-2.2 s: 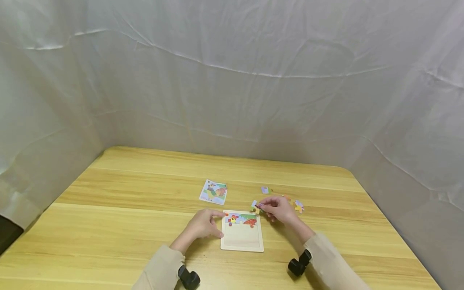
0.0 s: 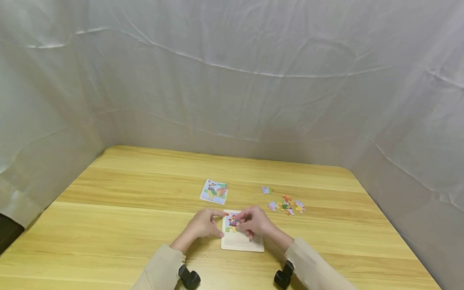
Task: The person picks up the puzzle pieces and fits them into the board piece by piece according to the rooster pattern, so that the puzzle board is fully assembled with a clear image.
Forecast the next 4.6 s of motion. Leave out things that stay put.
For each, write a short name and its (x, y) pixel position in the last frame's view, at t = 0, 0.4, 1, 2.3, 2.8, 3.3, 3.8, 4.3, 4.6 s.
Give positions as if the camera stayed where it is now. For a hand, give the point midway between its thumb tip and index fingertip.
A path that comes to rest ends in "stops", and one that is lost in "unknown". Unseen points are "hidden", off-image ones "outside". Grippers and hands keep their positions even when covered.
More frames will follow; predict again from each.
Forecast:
right hand: (237, 225) (236, 226) (235, 228) (235, 229) (231, 229) (230, 230) (235, 223) (251, 216) (260, 214)

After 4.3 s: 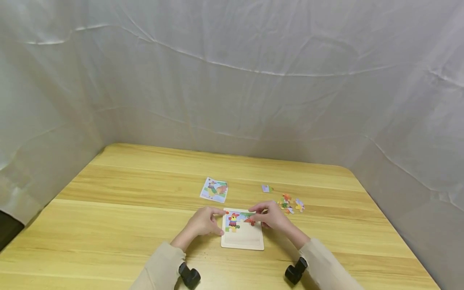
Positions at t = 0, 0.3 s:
right hand: (251, 215) (260, 212)

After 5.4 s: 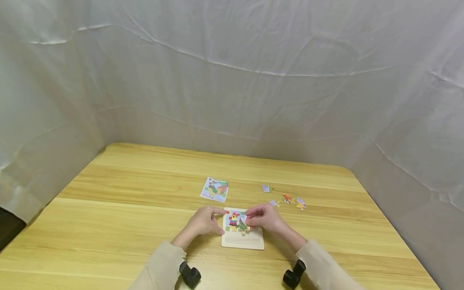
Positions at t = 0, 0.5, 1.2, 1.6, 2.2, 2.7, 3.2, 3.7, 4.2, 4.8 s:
right hand: (247, 219) (245, 221) (244, 222) (243, 224) (239, 226) (238, 227) (240, 223) (254, 214) (272, 207) (289, 201)

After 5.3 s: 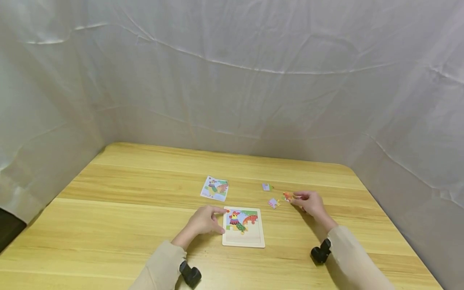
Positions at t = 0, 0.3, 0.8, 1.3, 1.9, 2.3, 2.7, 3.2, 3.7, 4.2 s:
orange rooster tail puzzle piece: (288, 197) (287, 197) (288, 196) (288, 196) (280, 195) (271, 199) (263, 209) (255, 220) (251, 224) (251, 225)
right hand: (294, 197) (292, 198) (290, 199) (291, 198) (284, 195) (277, 200) (269, 208) (261, 217) (258, 220) (257, 221)

